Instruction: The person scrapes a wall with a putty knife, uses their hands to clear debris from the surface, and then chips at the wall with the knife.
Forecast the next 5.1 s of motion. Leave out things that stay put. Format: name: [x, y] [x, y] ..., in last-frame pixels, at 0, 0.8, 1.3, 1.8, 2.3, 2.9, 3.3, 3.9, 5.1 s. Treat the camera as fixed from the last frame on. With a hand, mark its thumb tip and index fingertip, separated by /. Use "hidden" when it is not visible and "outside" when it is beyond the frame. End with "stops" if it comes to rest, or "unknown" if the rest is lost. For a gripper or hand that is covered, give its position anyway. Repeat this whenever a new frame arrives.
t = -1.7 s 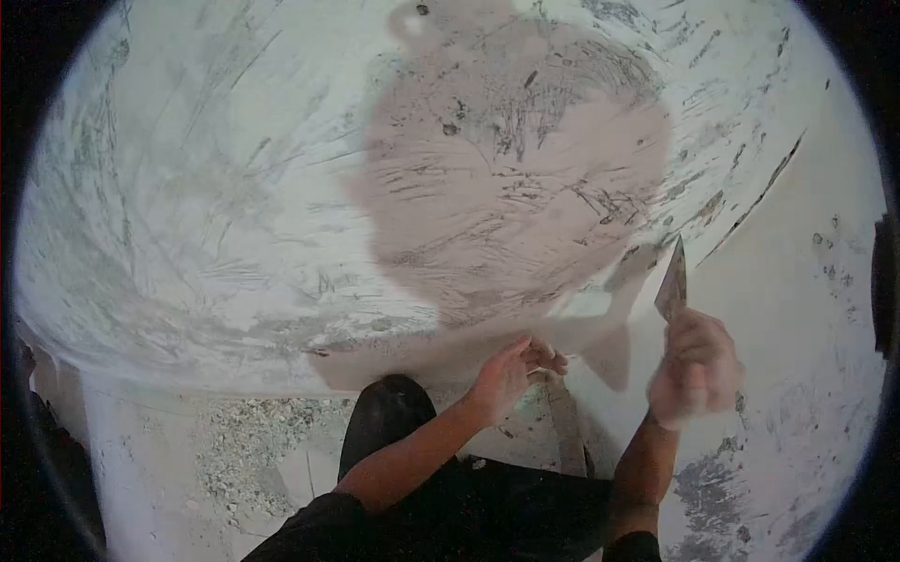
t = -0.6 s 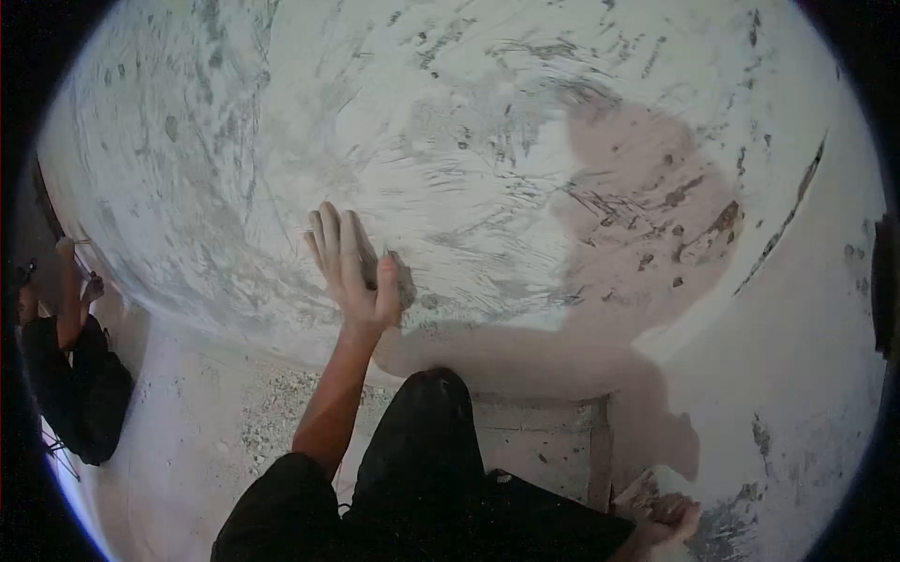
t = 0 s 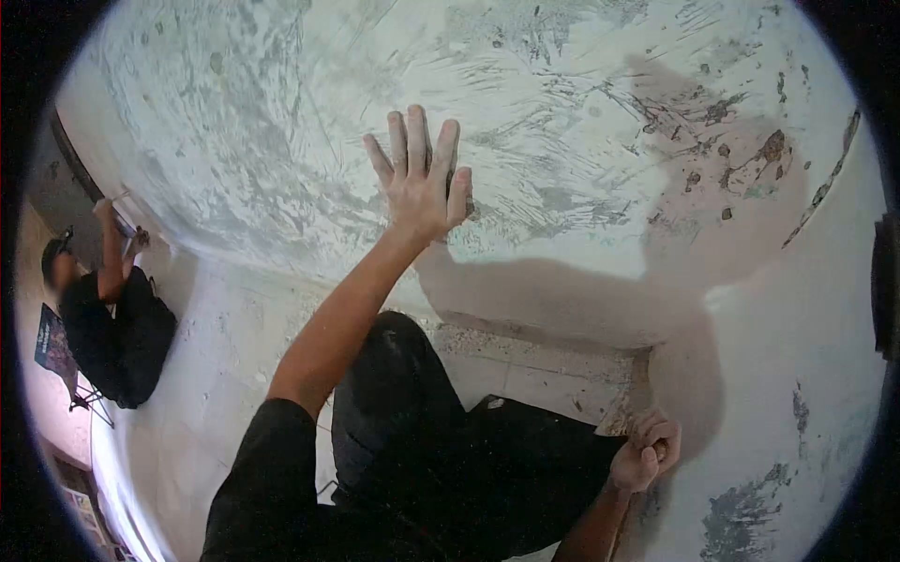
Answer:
putty knife: [619, 424] [521, 428] [517, 401] [425, 284] [417, 244] [431, 254] [432, 245] [431, 260] [458, 257]
left hand: [460, 167]/[448, 118] [513, 333]/[536, 314] [477, 339]/[495, 322] [474, 372]/[471, 361] [479, 359]/[475, 348] [478, 357]/[472, 346] [480, 356]/[471, 345] [477, 354]/[473, 341] [396, 292]/[398, 266]
right hand: [657, 442]/[647, 443] [589, 424]/[569, 448] [569, 410]/[548, 433] [413, 316]/[446, 334] [388, 310]/[413, 310] [398, 322]/[429, 316] [413, 302]/[415, 307] [401, 313]/[424, 312] [402, 304]/[416, 306]

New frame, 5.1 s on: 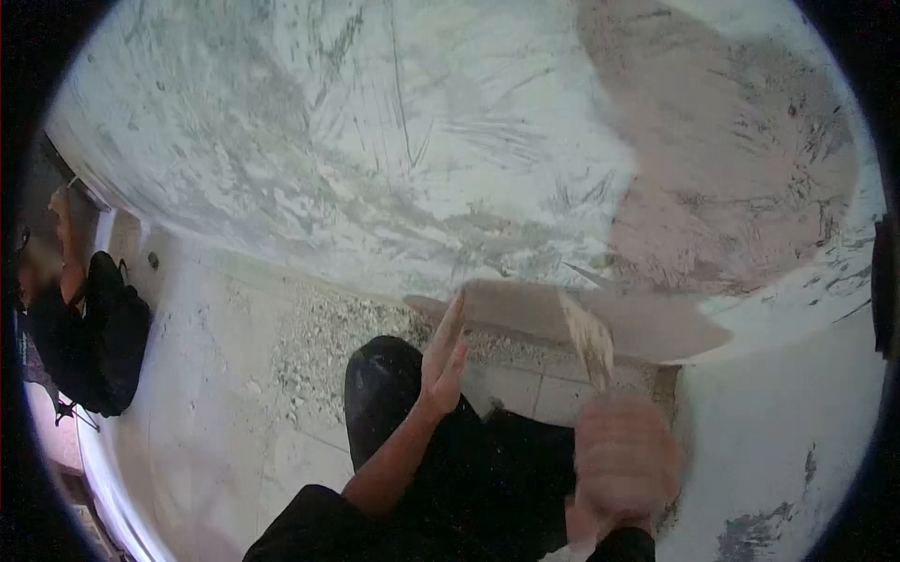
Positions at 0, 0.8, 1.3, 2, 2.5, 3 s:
putty knife: [595, 351] [592, 334] [584, 328] [565, 355] [562, 357] [533, 352]
left hand: [461, 343]/[454, 298] [481, 346]/[475, 296] [475, 352]/[467, 294] [466, 344]/[466, 288] [462, 343]/[466, 292] [435, 329]/[459, 282]
right hand: [518, 411]/[533, 409] [570, 425]/[592, 433] [560, 392]/[570, 366] [556, 393]/[567, 402] [541, 416]/[559, 427] [513, 423]/[523, 423]

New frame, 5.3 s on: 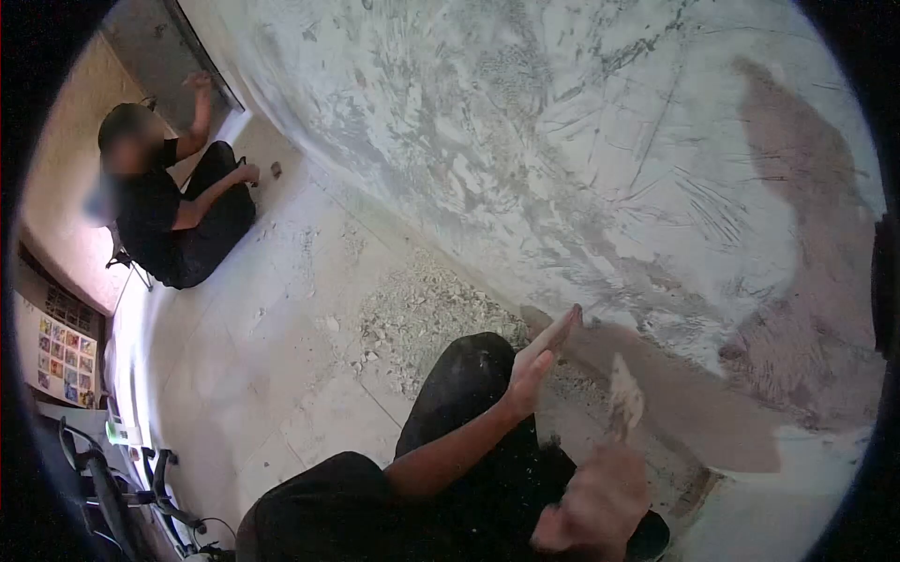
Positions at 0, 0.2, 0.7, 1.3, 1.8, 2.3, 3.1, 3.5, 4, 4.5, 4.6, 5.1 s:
putty knife: [626, 405] [643, 420] [622, 404] [644, 411] [666, 426] [686, 436] [740, 438] [685, 443] [677, 453] [705, 463] [697, 437] [678, 449]
left hand: [546, 349]/[568, 307] [548, 354]/[571, 312] [525, 355]/[565, 320] [520, 363]/[565, 326] [517, 357]/[566, 321] [525, 359]/[570, 320] [594, 416]/[596, 325] [605, 430]/[608, 332] [604, 425]/[606, 335] [603, 424]/[607, 341] [595, 416]/[600, 335] [590, 394]/[595, 313]
right hand: [576, 458]/[585, 466] [586, 434]/[593, 438] [578, 448]/[589, 453] [598, 449]/[614, 457] [589, 500]/[618, 512] [625, 494]/[646, 510] [652, 531]/[667, 531] [635, 480]/[630, 473] [590, 542]/[613, 544] [642, 504]/[661, 524] [612, 507]/[632, 528] [591, 522]/[612, 515]

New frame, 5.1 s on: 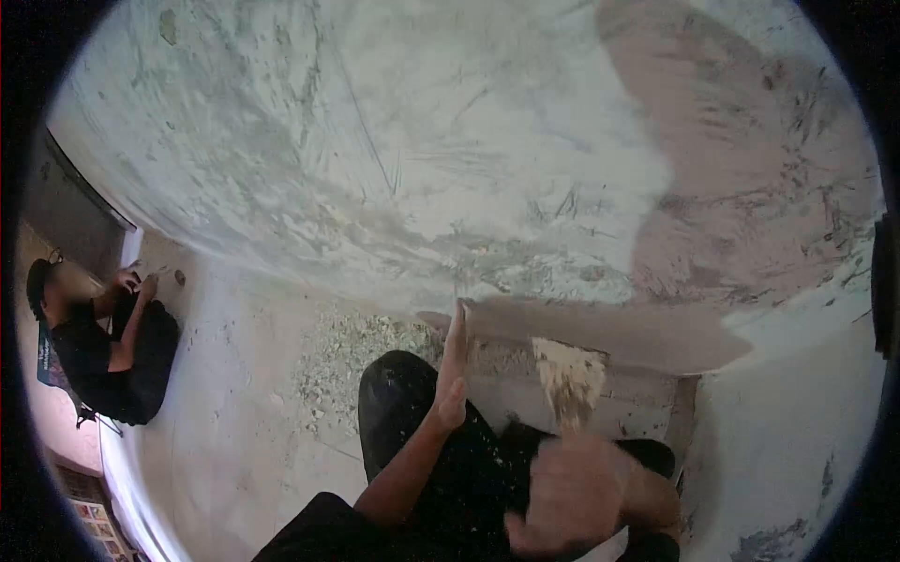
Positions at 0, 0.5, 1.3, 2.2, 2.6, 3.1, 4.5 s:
putty knife: [572, 388] [570, 411] [588, 357] [516, 339] [530, 319] [529, 321] [512, 315]
left hand: [464, 372]/[456, 299] [471, 370]/[458, 301] [476, 367]/[457, 306] [436, 340]/[440, 291] [431, 351]/[440, 301] [433, 357]/[439, 308] [428, 349]/[441, 300]
right hand: [515, 481]/[534, 468] [567, 501]/[569, 490] [548, 497]/[562, 495] [488, 429]/[517, 436] [490, 417]/[523, 417] [487, 438]/[532, 439] [443, 413]/[484, 412]

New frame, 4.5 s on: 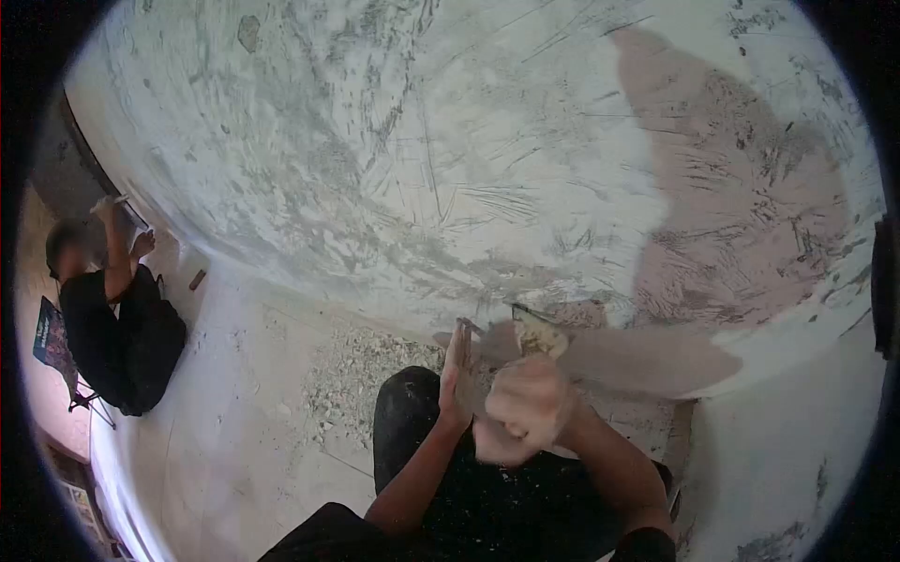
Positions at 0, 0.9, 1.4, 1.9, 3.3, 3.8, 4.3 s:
putty knife: [540, 339] [521, 365] [533, 366] [539, 347] [528, 348] [525, 343] [550, 381]
right hand: [478, 420]/[512, 420] [454, 452]/[490, 458] [487, 476]/[516, 481] [478, 426]/[508, 436] [487, 418]/[510, 428] [489, 410]/[507, 421] [526, 442]/[544, 452]

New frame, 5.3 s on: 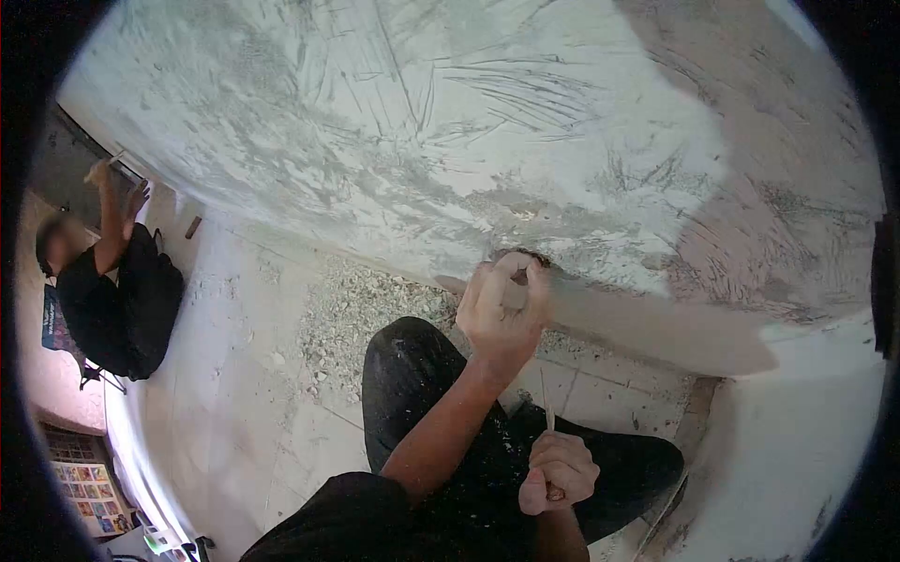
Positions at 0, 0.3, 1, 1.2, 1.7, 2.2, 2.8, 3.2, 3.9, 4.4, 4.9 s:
left hand: [530, 264]/[523, 261] [538, 269]/[523, 261] [535, 265]/[530, 263] [531, 266]/[526, 266] [532, 270]/[519, 266] [533, 269]/[539, 259] [521, 260]/[522, 256] [514, 266]/[516, 265] [531, 264]/[523, 261] [506, 256]/[504, 257] [529, 268]/[525, 256]

